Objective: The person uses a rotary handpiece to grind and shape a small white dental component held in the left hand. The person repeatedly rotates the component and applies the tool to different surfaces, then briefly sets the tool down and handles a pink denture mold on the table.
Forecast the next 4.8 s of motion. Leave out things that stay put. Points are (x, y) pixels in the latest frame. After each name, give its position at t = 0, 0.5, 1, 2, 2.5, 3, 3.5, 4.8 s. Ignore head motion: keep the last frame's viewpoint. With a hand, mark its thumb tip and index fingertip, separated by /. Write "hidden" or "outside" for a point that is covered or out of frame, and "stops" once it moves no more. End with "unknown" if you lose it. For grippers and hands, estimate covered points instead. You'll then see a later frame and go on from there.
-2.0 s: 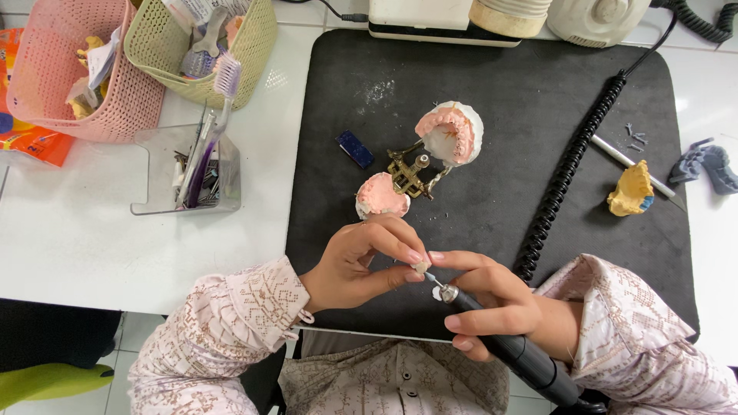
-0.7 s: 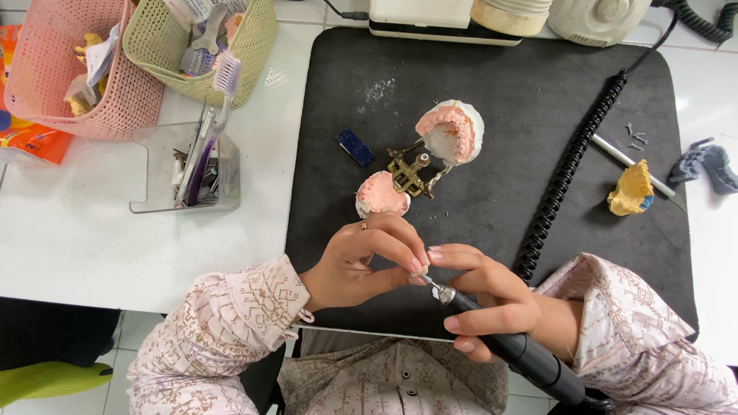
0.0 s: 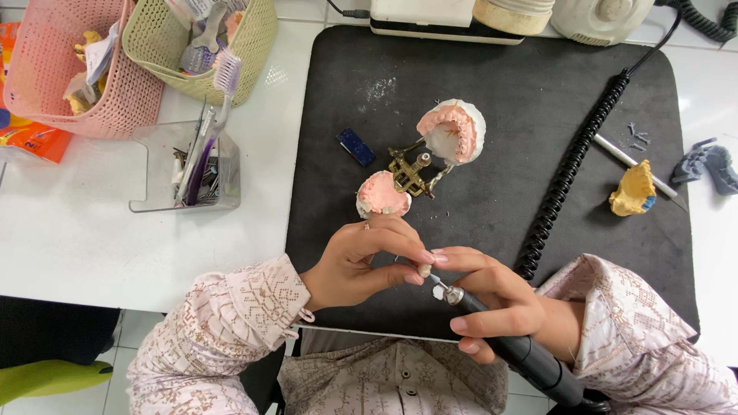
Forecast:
black rotary handpiece: (517, 352) (513, 352) (512, 353) (512, 353) (514, 350) (513, 350) (511, 352) (555, 251)
small white dental crown: (424, 271) (426, 273) (426, 275) (424, 277) (423, 276) (425, 271) (424, 271) (392, 206)
left hand: (417, 284)/(424, 262) (416, 288)/(424, 264) (419, 288)/(424, 266) (416, 292)/(424, 268) (415, 292)/(423, 267) (415, 286)/(423, 261) (416, 285)/(422, 260) (397, 219)/(386, 203)
right hand: (465, 339)/(458, 320) (457, 345)/(455, 323) (456, 350)/(452, 327) (457, 351)/(451, 328) (460, 345)/(455, 321) (457, 340)/(453, 317) (450, 345)/(448, 321) (508, 199)/(503, 184)

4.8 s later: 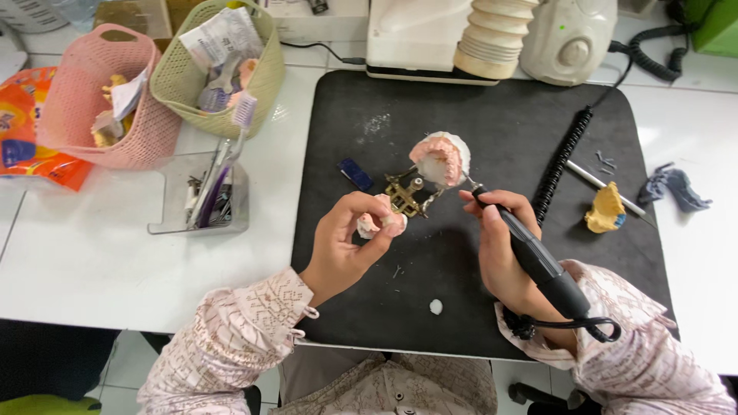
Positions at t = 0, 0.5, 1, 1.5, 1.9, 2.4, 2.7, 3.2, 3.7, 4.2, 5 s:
black rotary handpiece: (534, 256) (523, 267) (515, 264) (506, 254) (505, 266) (504, 266) (503, 266) (506, 267) (502, 295) (476, 326) (490, 295)
small white dental crown: (389, 218) (379, 209) (341, 176) (324, 236) (308, 294) (334, 323) (335, 326) (341, 327) (350, 315) (365, 287) (368, 284)
left hand: (393, 229)/(383, 214) (385, 221)/(374, 203) (342, 182)/(341, 172) (313, 184)/(318, 190) (327, 322)/(302, 277) (353, 351)/(324, 308) (350, 356)/(326, 310) (348, 357)/(332, 309) (371, 338)/(339, 301) (383, 301)/(351, 290) (338, 205)/(327, 197)
right hand: (490, 212)/(485, 199) (484, 225)/(481, 213) (481, 224)/(480, 222) (470, 217)/(467, 208) (467, 227)/(464, 215) (464, 227)/(462, 217) (463, 229)/(460, 219) (466, 228)/(463, 214) (467, 260)/(464, 240) (438, 312)/(433, 289) (454, 269)/(446, 248)

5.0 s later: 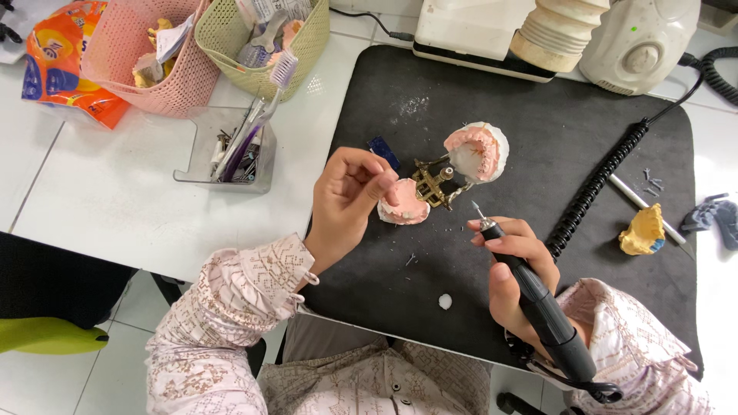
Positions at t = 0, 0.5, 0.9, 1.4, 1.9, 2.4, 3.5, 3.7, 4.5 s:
black rotary handpiece: (536, 300) (533, 320) (518, 342) (510, 354) stops
small white dental crown: (412, 268) (415, 266) (422, 261) (438, 269) stops
left hand: (388, 184)/(377, 174) (423, 279)/(401, 261) (426, 275)/(417, 256) (429, 285)/(441, 217) (432, 286)/(448, 211) (432, 283)/(446, 208) (430, 283)/(445, 216) stops
right hand: (500, 267)/(494, 245) (491, 292)/(491, 266) (475, 327)/(483, 305) (464, 348)/(468, 320) (454, 344)/(457, 317) stops

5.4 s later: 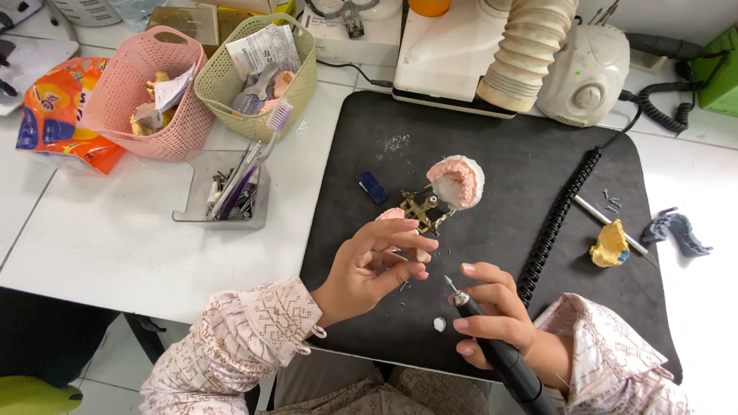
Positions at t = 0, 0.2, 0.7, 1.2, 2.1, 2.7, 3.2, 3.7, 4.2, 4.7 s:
small white dental crown: (422, 256) (423, 261) (437, 281) (435, 276) stops
left hand: (414, 267)/(416, 226) (414, 270)/(419, 229) (429, 291)/(440, 246) (426, 281)/(441, 247) stops
right hand: (458, 345)/(462, 320) (453, 350)/(457, 325) (458, 350)/(456, 325) (451, 336)/(451, 316) (450, 333)/(452, 314) (449, 338)/(453, 315) stops

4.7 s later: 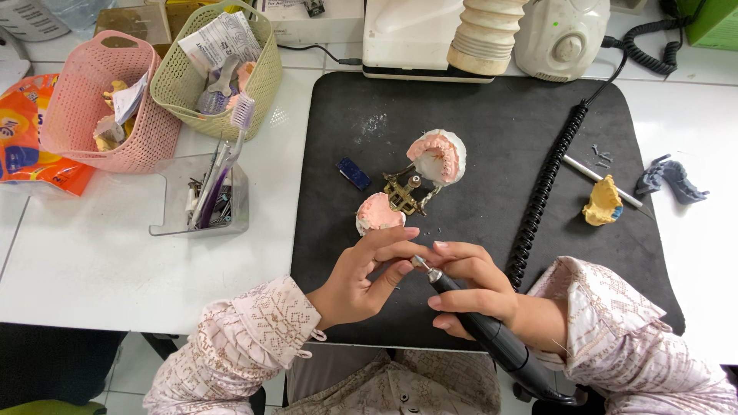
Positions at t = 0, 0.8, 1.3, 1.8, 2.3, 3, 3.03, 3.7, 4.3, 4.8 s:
left hand: (408, 267)/(417, 231) (407, 267)/(416, 230) (406, 267)/(415, 231) (413, 274)/(409, 223) (410, 269)/(406, 221) stops

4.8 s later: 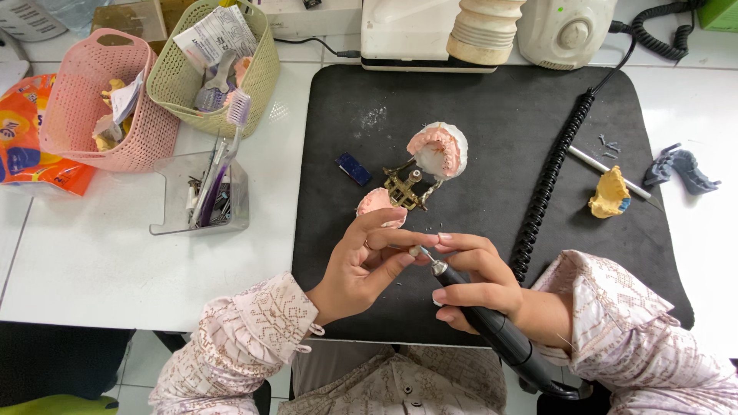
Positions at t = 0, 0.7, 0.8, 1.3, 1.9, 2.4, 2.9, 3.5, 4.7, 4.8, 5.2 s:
black rotary handpiece: (492, 325) (487, 325) (487, 327) (493, 324) (512, 265) (512, 265) (511, 265) (511, 266) (513, 264) stops
small white dental crown: (415, 250) (416, 253) (416, 253) (411, 248) hidden hidden hidden hidden hidden (381, 212) (377, 216)
left hand: (404, 258)/(403, 214) (406, 262)/(403, 211) (407, 263)/(402, 210) (405, 256)/(396, 203) (362, 216)/(357, 207) (373, 232)/(366, 223) (377, 236)/(364, 226) (372, 239)/(365, 220) (368, 210)/(374, 197) (372, 217)/(379, 204) (374, 224)/(372, 210)
right hand: (434, 314)/(438, 294) (430, 316)/(433, 298) (429, 318)/(433, 299) (436, 312)/(440, 290) (468, 228)/(466, 210) stops

